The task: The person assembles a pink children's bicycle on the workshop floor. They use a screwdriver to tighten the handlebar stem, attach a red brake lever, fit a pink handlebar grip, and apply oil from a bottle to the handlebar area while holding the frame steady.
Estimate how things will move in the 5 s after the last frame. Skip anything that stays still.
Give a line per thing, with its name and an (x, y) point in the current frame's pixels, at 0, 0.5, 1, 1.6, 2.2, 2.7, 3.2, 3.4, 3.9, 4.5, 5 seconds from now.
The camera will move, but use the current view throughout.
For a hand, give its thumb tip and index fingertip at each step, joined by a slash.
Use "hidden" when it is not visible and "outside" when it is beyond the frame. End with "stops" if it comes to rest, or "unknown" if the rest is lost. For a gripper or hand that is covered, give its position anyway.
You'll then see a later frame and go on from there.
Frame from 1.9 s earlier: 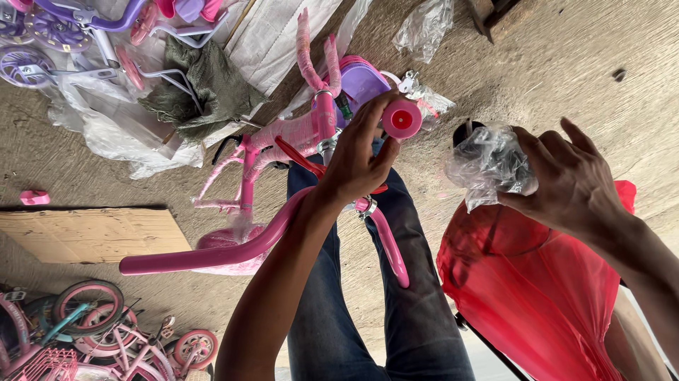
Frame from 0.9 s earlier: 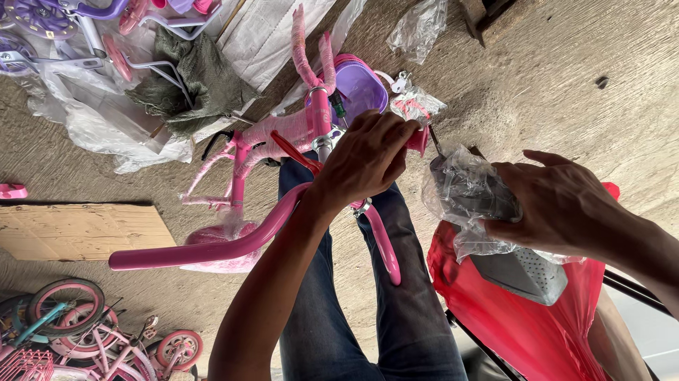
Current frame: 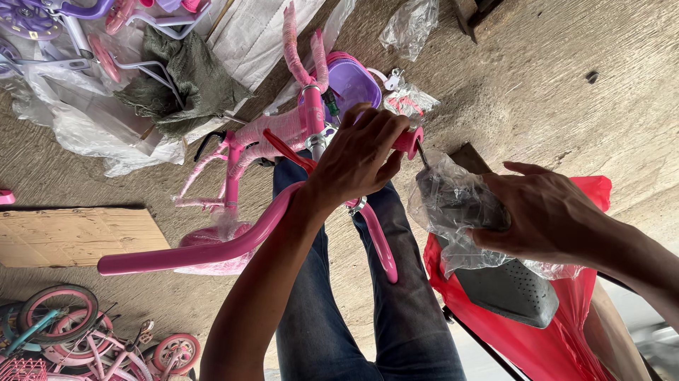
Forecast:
pink children's bicycle frame: (312, 119) (312, 119) (312, 119) (312, 119) (312, 119) (312, 119) (312, 119) (309, 118) (277, 107) (252, 87) (260, 88)
pink handlebar grip: (405, 141) (403, 145) (397, 151) (390, 155) (373, 159) (368, 158) (380, 127) (419, 150) (434, 264) (346, 282) (348, 273)
dark grey oil bottle with nozzle: (488, 252) (484, 254) (482, 252) (466, 187) (445, 44) (436, 51) (436, 51) (436, 51) hidden hidden hidden
crumpled clear plastic bag: (454, 212) (450, 214) (443, 216) (471, 200) (454, 65) (445, 86) (445, 86) (445, 86) (445, 86) hidden hidden
left hand: (401, 154)/(409, 123) (399, 160)/(411, 123) (386, 159)/(404, 132) (387, 122)/(400, 115) (358, 130)/(377, 118) (349, 152)/(370, 111) (375, 129)/(377, 95) (328, 182)/(322, 132) (165, 137)/(159, 128) (125, 93)/(122, 82) (139, 98)/(134, 91)
right hand: (472, 238)/(496, 199) (468, 242)/(494, 207) (466, 249)/(478, 194) (479, 224)/(488, 165) (442, 62)/(481, 34) (431, 90)/(479, 83) (368, 156)/(381, 124) (415, 176)/(437, 142) (430, 262)/(429, 254) (342, 284)/(346, 272) (342, 273)/(348, 262)

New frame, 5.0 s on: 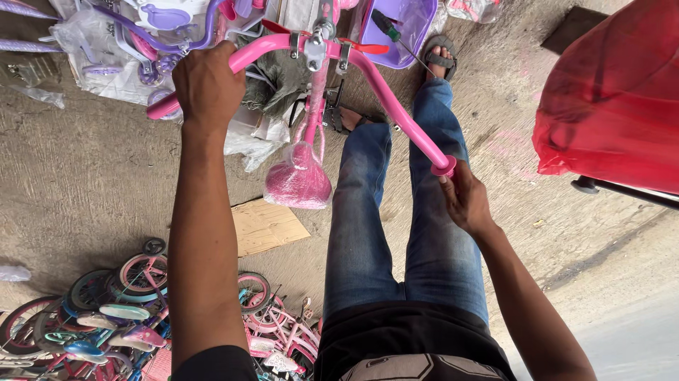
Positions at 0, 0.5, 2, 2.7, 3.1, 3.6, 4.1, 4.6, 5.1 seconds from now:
pink children's bicycle frame: (319, 34) (323, 36) (324, 36) (327, 38) (324, 41) (329, 41) (326, 42) (334, 39) (337, 40)
pink handlebar grip: (448, 175) (457, 170) (457, 151) (456, 148) (445, 154) (459, 141) (456, 140) (456, 138) (467, 140)
left hand: (236, 63)/(232, 58) (242, 65)/(237, 57) (243, 75)/(239, 68) (261, 77)/(243, 82) (266, 60)/(247, 81) (273, 62)/(258, 81) (271, 62)/(253, 77) (280, 62)/(264, 79) (288, 66)/(272, 83)
right hand: (441, 175)/(446, 165) (449, 168)/(451, 160) (449, 151)/(441, 149) (455, 153)/(452, 136) (443, 150)/(432, 155) (456, 142)/(453, 124) (451, 115)/(435, 148) (458, 115)/(444, 137) (521, 109)/(466, 115)

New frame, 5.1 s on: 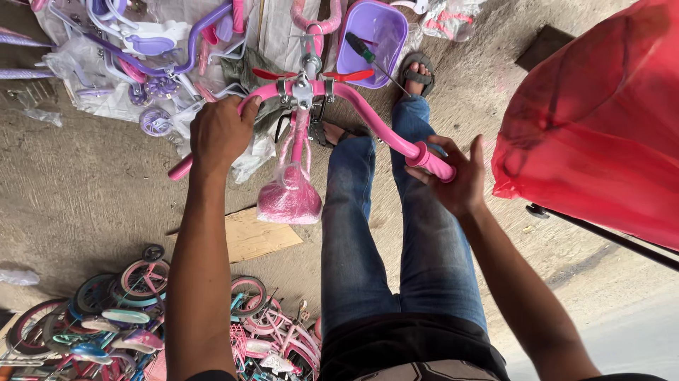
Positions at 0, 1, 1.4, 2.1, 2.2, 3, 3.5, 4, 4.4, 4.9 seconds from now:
pink children's bicycle frame: (310, 68) (311, 65) (312, 68) (311, 67) (317, 67) (322, 69) (321, 69) (325, 80) (313, 73) (310, 49)
pink handlebar grip: (433, 163) (431, 151) (423, 155) (417, 158) (425, 155) (446, 161) (448, 158) (455, 133) (454, 123) (414, 169)
left hand: (259, 99)/(245, 113) (261, 103)/(248, 115) (261, 102)/(247, 114) (257, 100)/(243, 112) (263, 99)/(248, 111) (276, 102)/(259, 115) (282, 101)/(267, 113) (304, 94)/(305, 98) (299, 92)/(298, 94) (250, 42)/(234, 43)
right hand: (482, 135)/(431, 140) (414, 169)/(414, 160) (412, 155)/(424, 142) (399, 158)/(413, 148) (400, 157)/(412, 148) (475, 190)/(463, 176) (476, 187)/(472, 170) (437, 132)/(446, 114) (438, 128)/(447, 114) (407, 185)/(402, 172)

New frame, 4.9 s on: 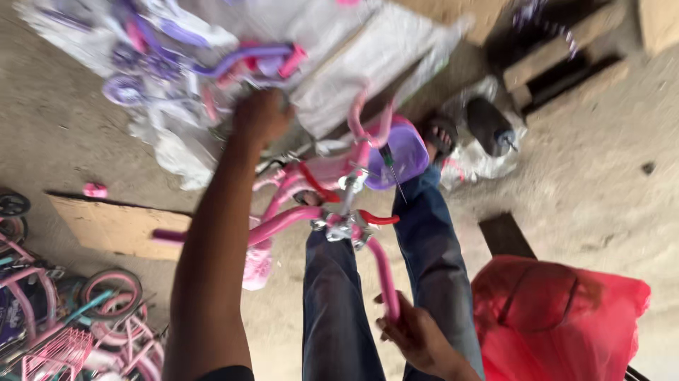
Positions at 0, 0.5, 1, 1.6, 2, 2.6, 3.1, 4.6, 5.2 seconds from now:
pink children's bicycle frame: (359, 164) (355, 174) (352, 183) (366, 168) stops
pink handlebar grip: (292, 61) (292, 61) (320, 63) (365, 137) (371, 129) (362, 134) (358, 123) stops
dark grey oil bottle with nozzle: (489, 125) (489, 125) (489, 125) (489, 125) (489, 125) (489, 125) (489, 125) (487, 125) (475, 128)
crumpled clear plastic bag: (464, 104) (464, 104) (464, 104) (464, 104) (464, 99) (468, 98) (496, 189) (504, 160) (506, 164)
left hand: (299, 109)/(280, 96) (306, 100)/(299, 74) (326, 89)/(328, 68) (369, 152)/(366, 128) (370, 145)/(369, 119) (360, 147)/(361, 122) (357, 135)/(359, 108) stops

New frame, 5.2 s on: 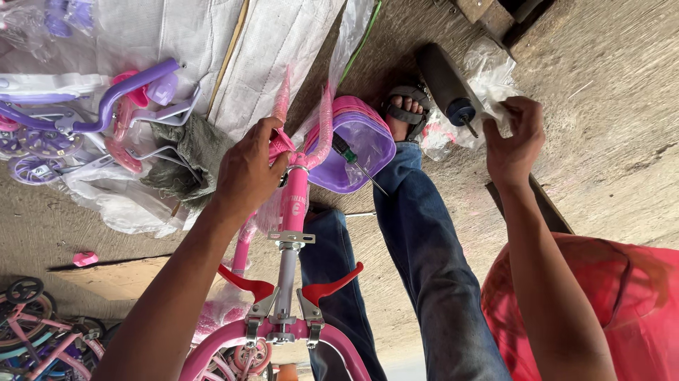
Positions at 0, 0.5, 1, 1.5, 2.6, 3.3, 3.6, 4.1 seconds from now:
pink handlebar grip: (278, 145) (275, 143) (282, 134) (299, 134) (312, 128) (354, 116) (395, 136) (407, 146)
dark grey oil bottle with nozzle: (445, 84) (450, 79) (451, 76) (460, 77) (456, 95) (425, 276) (443, 318) (468, 362)
crumpled clear plastic bag: (499, 114) (491, 112) (476, 108) (488, 107) (489, 132) (491, 233) (514, 239) (539, 249)
left hand: (289, 156)/(277, 124) (283, 154)/(271, 123) (297, 142)/(280, 110) (313, 142)/(298, 111) (326, 142)/(311, 114) (371, 129)/(341, 93) (400, 148)/(399, 119) (414, 164)/(413, 129)
right hand: (487, 115)/(507, 103) (467, 111)/(494, 84) (437, 96)/(483, 62) (450, 93)/(501, 67) (460, 122)/(507, 86) (487, 249)/(484, 175) (506, 263)/(494, 197) (534, 260)/(506, 216)

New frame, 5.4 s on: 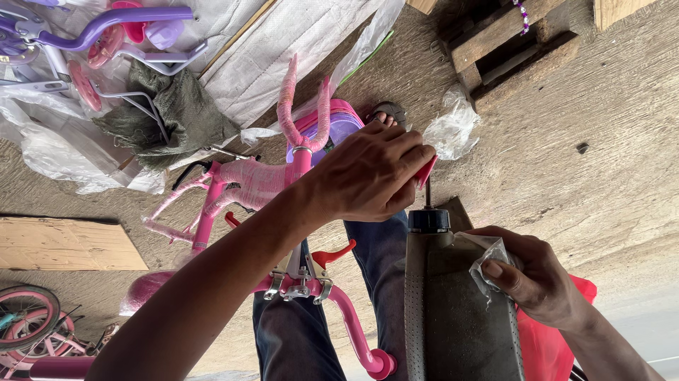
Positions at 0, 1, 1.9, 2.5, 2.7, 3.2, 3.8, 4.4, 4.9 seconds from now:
pink children's bicycle frame: (298, 180) (298, 180) (298, 180) (298, 180) (298, 180) (301, 201) (317, 177) (316, 173) (309, 177)
pink handlebar grip: (421, 169) (407, 179) (394, 145) (403, 155) (408, 134) outside (105, 263) (112, 264) (112, 250)
dark grey oil bottle with nozzle: (462, 307) (446, 314) (436, 99) (442, 113) stops
crumpled clear plastic bag: (488, 262) (477, 277) (449, 108) (442, 151) (442, 151) hidden hidden hidden hidden
left hand: (413, 181)/(430, 148) (397, 182)/(399, 182) (386, 163)/(405, 123) (400, 168)/(410, 132) (412, 149)/(417, 108) (38, 274)/outside (107, 260)/(100, 253) (112, 259)/(103, 249) (114, 242)/(102, 238)
right hand: (487, 266)/(462, 240) (472, 295)/(456, 242) (426, 115)/(460, 92) (427, 169)/(440, 167) (370, 318)/(363, 268) (368, 276)/(378, 243) (389, 246)/(395, 215) (391, 247)/(398, 215) (383, 248)/(391, 216)

